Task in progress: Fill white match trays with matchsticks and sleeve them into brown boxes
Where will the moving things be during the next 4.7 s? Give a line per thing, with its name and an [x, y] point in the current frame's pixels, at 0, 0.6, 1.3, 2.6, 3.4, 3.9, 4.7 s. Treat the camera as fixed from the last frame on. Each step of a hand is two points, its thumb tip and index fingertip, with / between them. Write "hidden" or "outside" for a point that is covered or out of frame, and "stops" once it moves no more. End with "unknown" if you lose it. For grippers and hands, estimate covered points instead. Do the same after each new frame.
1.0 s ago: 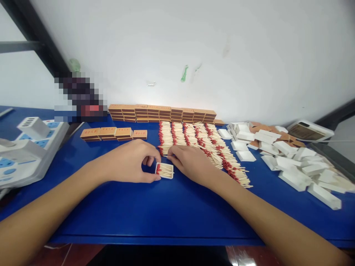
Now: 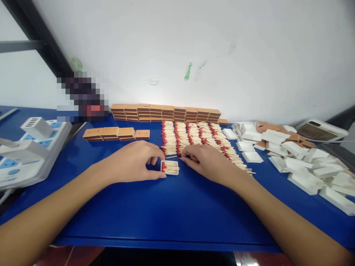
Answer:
white match tray: [170, 168] [171, 167] [171, 163] [165, 151] [170, 156] [170, 157] [173, 162]
left hand: [165, 175]/[161, 167] [166, 174]/[163, 166] [167, 170]/[163, 162] [162, 159]/[160, 150] [166, 162]/[165, 154] [167, 164]/[167, 156] [169, 169]/[169, 159]
right hand: [186, 159]/[184, 161] [184, 158]/[182, 161] [181, 157]/[180, 159] [185, 155]/[188, 160] [191, 158]/[192, 162] [192, 156]/[194, 160] [190, 157]/[189, 161]

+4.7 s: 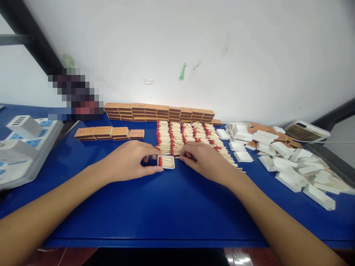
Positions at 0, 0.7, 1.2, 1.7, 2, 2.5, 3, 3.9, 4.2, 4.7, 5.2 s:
right hand: [184, 158]/[183, 161] [172, 163]/[174, 165] [174, 162]/[175, 164] [184, 156]/[182, 159] [183, 157]/[184, 160] [176, 161]/[179, 163] [175, 163]/[176, 166] [175, 164]/[177, 168] [174, 164]/[176, 166] [172, 167]/[174, 170] [171, 169]/[174, 169]

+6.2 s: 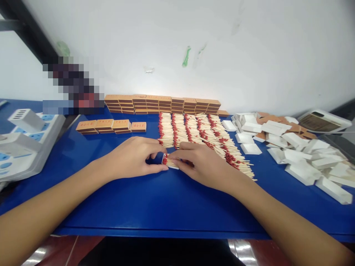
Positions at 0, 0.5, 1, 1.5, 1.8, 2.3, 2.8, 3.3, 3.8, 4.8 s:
red-tipped matchstick: hidden hidden hidden hidden hidden hidden [182, 151] [171, 160] [169, 160] hidden
right hand: [174, 160]/[171, 163] [175, 158]/[171, 162] [179, 152]/[181, 158] [183, 153]/[186, 156] [178, 158]/[181, 161] [189, 148]/[190, 152] [189, 151]/[189, 154] [179, 161]/[180, 164] [176, 161]/[178, 163] [187, 150]/[188, 153]

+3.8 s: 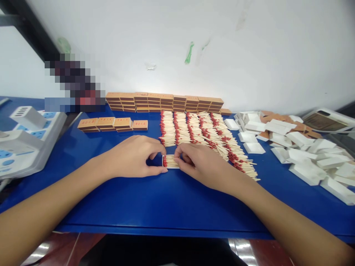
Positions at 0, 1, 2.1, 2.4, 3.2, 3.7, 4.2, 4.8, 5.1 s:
white match tray: [171, 161] [172, 161] [172, 160] [171, 159] [176, 158] [177, 157] [178, 160] [178, 160] [189, 146]
brown matchbox sleeve: [226, 111] [226, 111] [226, 111] [226, 111] [226, 111] [230, 106] [184, 137] [170, 134] [167, 133]
red-tipped matchstick: hidden [182, 149] [171, 160] hidden hidden hidden hidden hidden hidden
left hand: [166, 170]/[163, 161] [167, 167]/[163, 159] [167, 168]/[163, 161] [166, 167]/[164, 160] [171, 166]/[168, 157] [172, 165]/[169, 157] [173, 153]/[172, 129] [165, 143]/[167, 131] [162, 142]/[164, 131]
right hand: [178, 159]/[180, 162] [188, 148]/[190, 152] [181, 160]/[181, 164] [184, 148]/[186, 152] [231, 106]/[234, 107] [229, 103]/[237, 103] [184, 134]/[191, 145] [181, 174]/[182, 159] [191, 153]/[188, 143]

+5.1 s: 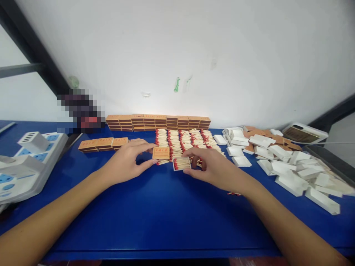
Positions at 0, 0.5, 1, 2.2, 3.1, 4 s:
white match tray: [182, 163] [182, 161] [183, 160] [180, 154] hidden hidden
brown matchbox sleeve: [161, 153] [163, 158] [165, 160] [164, 154] [173, 167] [139, 140]
left hand: [157, 161]/[159, 150] [160, 165]/[163, 151] [161, 169]/[165, 153] [163, 160]/[163, 148] [173, 182]/[176, 157] [138, 146]/[135, 138]
right hand: [184, 171]/[182, 160] [186, 167]/[179, 156] [185, 167]/[179, 155] [180, 162]/[179, 147] [184, 159]/[176, 147] [185, 154]/[174, 145]

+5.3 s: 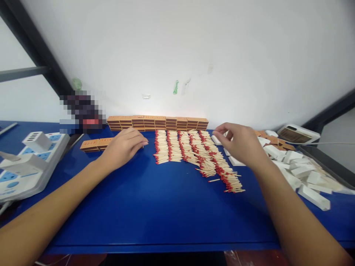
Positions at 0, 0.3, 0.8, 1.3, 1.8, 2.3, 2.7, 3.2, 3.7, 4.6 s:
white match tray: [216, 140] [216, 138] [216, 137] [218, 138] [217, 137] [221, 132] [181, 164] [164, 180] [166, 179] [170, 177]
left hand: [147, 144]/[149, 146] [153, 152]/[155, 153] [153, 153]/[155, 154] [152, 154]/[153, 155] [152, 154]/[153, 155] [152, 153]/[153, 155] [166, 182]/[170, 151] [167, 192]/[166, 173] [165, 187]/[160, 178] [168, 187]/[164, 175]
right hand: [214, 134]/[213, 136] [218, 139]/[219, 142] [216, 139]/[220, 140] [218, 138]/[221, 138] [219, 139]/[221, 139] [221, 134]/[223, 128] [182, 153]/[181, 166] [179, 162]/[178, 160] [179, 163]/[182, 165] [179, 169]/[182, 173]

